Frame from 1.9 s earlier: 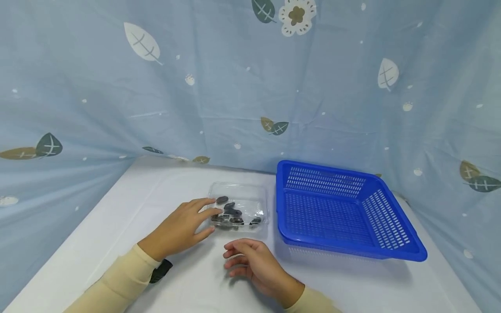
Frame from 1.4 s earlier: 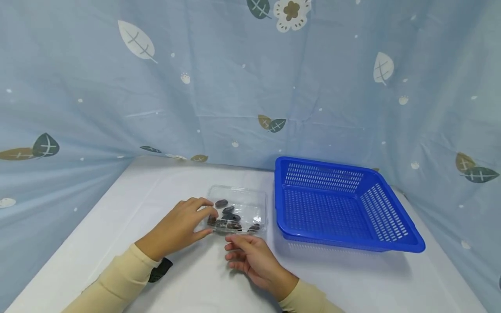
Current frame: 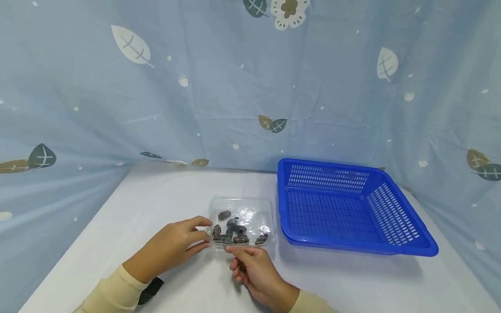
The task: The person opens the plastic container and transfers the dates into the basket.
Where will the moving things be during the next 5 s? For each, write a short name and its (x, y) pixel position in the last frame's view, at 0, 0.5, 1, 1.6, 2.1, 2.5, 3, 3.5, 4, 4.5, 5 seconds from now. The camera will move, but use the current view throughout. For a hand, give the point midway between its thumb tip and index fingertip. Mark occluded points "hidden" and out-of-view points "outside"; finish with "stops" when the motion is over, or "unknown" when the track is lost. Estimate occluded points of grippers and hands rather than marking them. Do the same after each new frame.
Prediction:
right hand: (224, 250) (224, 250) (221, 252) (219, 254) (221, 253) (221, 255) (220, 255) (220, 254) (221, 254) (241, 263) (263, 251)

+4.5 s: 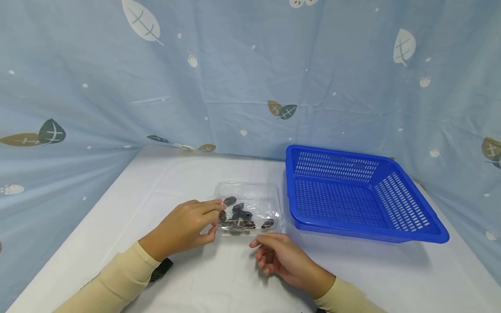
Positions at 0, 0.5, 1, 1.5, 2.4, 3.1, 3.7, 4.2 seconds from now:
clear plastic clamshell container: (248, 209) (248, 208) (251, 208) (250, 209) (239, 213) stops
left hand: (211, 226) (215, 226) (250, 220) (246, 215) (215, 173) (214, 191) (213, 197) (214, 198)
right hand: (250, 244) (271, 234) (269, 234) (270, 236) (268, 252) (264, 251) (228, 234) (231, 237)

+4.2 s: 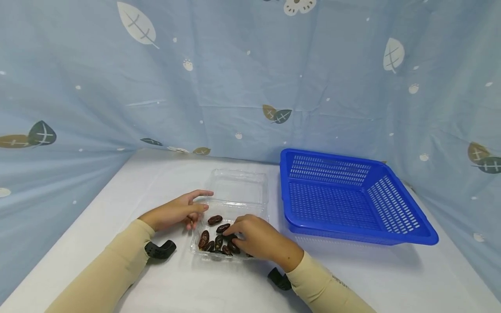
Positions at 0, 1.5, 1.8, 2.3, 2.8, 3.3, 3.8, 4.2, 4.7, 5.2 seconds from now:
dark date: (229, 237) (284, 193) (315, 195) (316, 206) (316, 214) stops
right hand: (226, 241) (284, 200) (314, 200) (318, 209) (319, 207) (292, 194) (230, 224) (218, 228) (222, 234) (225, 234)

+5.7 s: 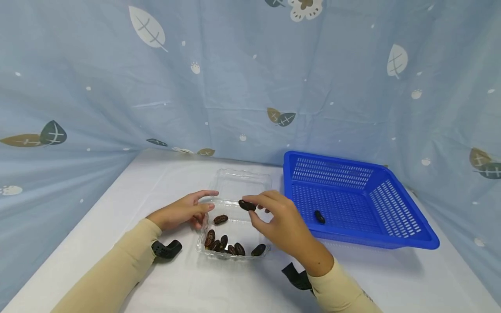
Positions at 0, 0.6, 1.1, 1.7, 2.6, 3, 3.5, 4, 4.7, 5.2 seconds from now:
dark date: (247, 205) (311, 190) (324, 203) (323, 210) (323, 212) stops
dark date: (224, 241) (224, 241) (224, 241) (224, 241) (224, 241) (224, 241) (224, 241) (224, 241) (226, 236) (259, 205)
right hand: (245, 209) (309, 194) (325, 205) (324, 212) (291, 209) (243, 227) (220, 232) (221, 242) (220, 241) (256, 209)

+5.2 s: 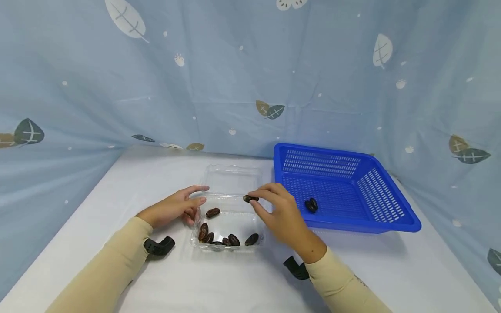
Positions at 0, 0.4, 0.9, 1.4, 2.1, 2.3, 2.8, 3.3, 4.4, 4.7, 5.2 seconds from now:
dark date: (250, 198) (303, 183) (319, 191) (320, 200) (320, 202) stops
reddish-brown date: (204, 231) (204, 231) (204, 231) (204, 231) (204, 231) (204, 231) (204, 231) (204, 231) (209, 236) (209, 236) (218, 214)
left hand: (205, 196) (204, 197) (204, 197) (205, 202) (207, 208) stops
right hand: (248, 202) (302, 186) (320, 192) (322, 200) (303, 185) (275, 194) (220, 216) (206, 229) (209, 239) (209, 239) (217, 218)

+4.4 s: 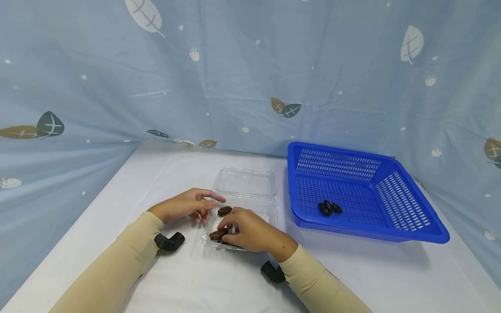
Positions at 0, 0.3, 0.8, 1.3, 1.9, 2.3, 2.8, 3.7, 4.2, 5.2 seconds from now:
reddish-brown date: (218, 234) (219, 234) (228, 213) (286, 186) (316, 190) (319, 200) (308, 210) stops
right hand: (218, 238) (218, 237) (227, 217) (287, 189) (318, 190) (320, 198) (319, 200) (248, 211) (223, 213) (225, 215)

